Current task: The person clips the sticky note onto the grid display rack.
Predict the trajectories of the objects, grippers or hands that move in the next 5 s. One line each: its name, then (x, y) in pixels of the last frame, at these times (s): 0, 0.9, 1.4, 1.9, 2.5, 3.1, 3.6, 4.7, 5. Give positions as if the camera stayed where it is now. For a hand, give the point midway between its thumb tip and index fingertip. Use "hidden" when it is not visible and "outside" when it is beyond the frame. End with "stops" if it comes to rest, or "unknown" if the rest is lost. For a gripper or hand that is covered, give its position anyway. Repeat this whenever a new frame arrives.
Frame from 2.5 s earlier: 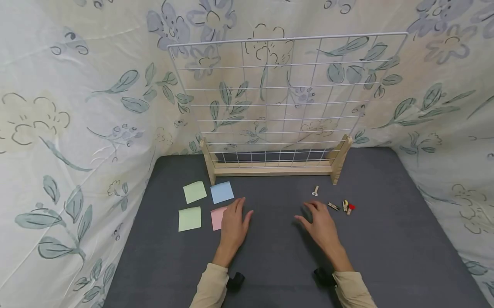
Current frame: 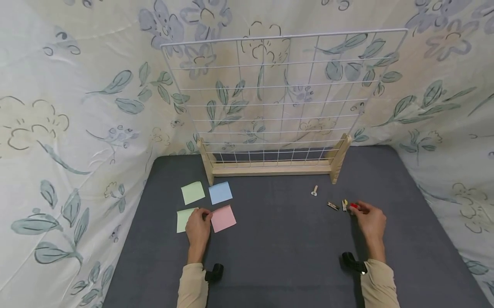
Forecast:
pink sticky note: (223, 218) (225, 213) (222, 208) (220, 201) (221, 188) (218, 181) (219, 172) (217, 152) (215, 148)
clothespin with red heart: (354, 207) (348, 200) (338, 192) (325, 186) (312, 179) (291, 176) (282, 167) (269, 151) (264, 146)
left hand: (211, 215) (215, 206) (215, 199) (214, 192) (215, 178) (212, 170) (213, 161) (210, 140) (207, 135)
right hand: (358, 206) (351, 198) (341, 192) (327, 186) (313, 178) (293, 175) (283, 166) (270, 151) (265, 145)

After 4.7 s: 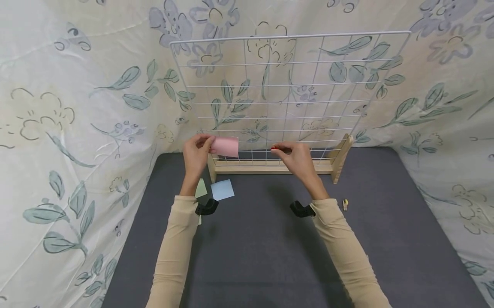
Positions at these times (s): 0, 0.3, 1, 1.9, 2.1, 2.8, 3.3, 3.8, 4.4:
pink sticky note: (225, 146) (224, 142) (217, 130) (216, 98) (214, 92) (211, 73) (209, 66) (208, 62) (208, 61)
clothespin with red heart: (273, 149) (268, 143) (257, 129) (248, 90) (242, 80) (225, 45) (212, 30) (206, 31) (204, 33)
left hand: (215, 137) (213, 131) (205, 119) (201, 86) (200, 78) (195, 58) (192, 49) (192, 45) (192, 43)
right hand: (273, 149) (269, 143) (257, 127) (248, 88) (242, 76) (223, 40) (209, 22) (203, 23) (202, 29)

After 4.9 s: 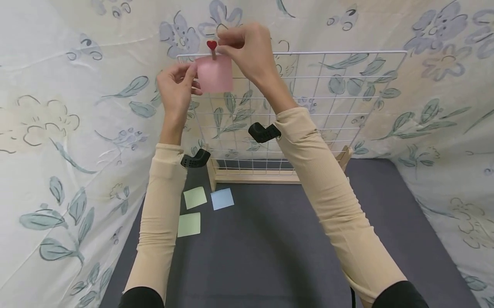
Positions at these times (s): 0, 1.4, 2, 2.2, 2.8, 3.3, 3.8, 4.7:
green sticky note: (190, 224) (190, 224) (190, 224) (190, 224) (190, 224) (190, 224) (193, 220) (203, 214)
clothespin with yellow heart: hidden hidden hidden hidden hidden (344, 213) (342, 212) (341, 201)
left hand: (198, 63) (206, 123) (199, 150) (197, 162) (189, 195) (181, 213) (182, 216) (192, 209)
right hand: (218, 42) (268, 114) (293, 149) (302, 161) (325, 188) (351, 205) (346, 212) (344, 198)

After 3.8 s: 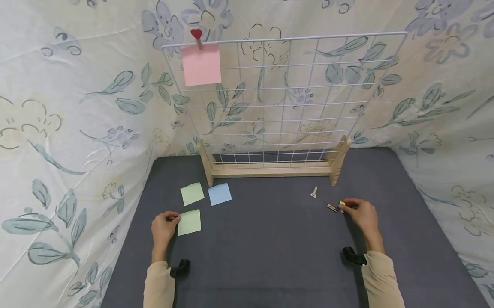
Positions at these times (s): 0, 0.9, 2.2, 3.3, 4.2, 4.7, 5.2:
green sticky note: (189, 222) (199, 215) (226, 189) (242, 153) (255, 113) (260, 94) (254, 68)
clothespin with yellow heart: (342, 205) (341, 194) (301, 170) (278, 133) (274, 84) (271, 49) (258, 26)
left hand: (179, 217) (188, 210) (217, 182) (232, 142) (244, 98) (246, 81) (240, 51)
right hand: (346, 205) (344, 192) (302, 168) (278, 131) (273, 79) (270, 42) (257, 17)

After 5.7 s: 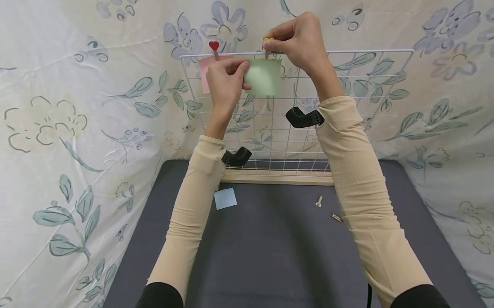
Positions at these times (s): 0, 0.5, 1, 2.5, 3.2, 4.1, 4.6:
left hand: (251, 59) (250, 60) (250, 55) (229, 117) (189, 188) (190, 192) (187, 195)
right hand: (267, 39) (267, 38) (264, 40) (321, 134) (343, 213) (341, 218) (343, 215)

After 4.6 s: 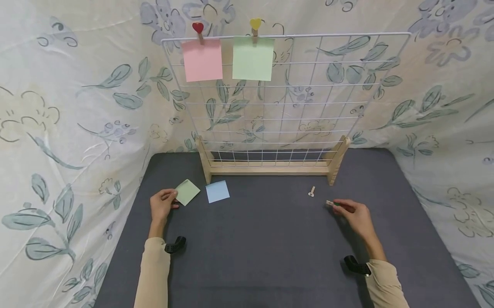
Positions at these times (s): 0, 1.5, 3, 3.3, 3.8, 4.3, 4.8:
green sticky note: (187, 192) (204, 196) (226, 190) (236, 185) (248, 170) (255, 155) (261, 130)
clothespin with dark green heart: (330, 204) (335, 206) (337, 180) (333, 173) (331, 156) (329, 137) (334, 104)
left hand: (177, 191) (194, 193) (218, 185) (229, 178) (238, 166) (244, 148) (250, 123)
right hand: (336, 205) (340, 204) (340, 178) (337, 170) (333, 152) (331, 131) (333, 98)

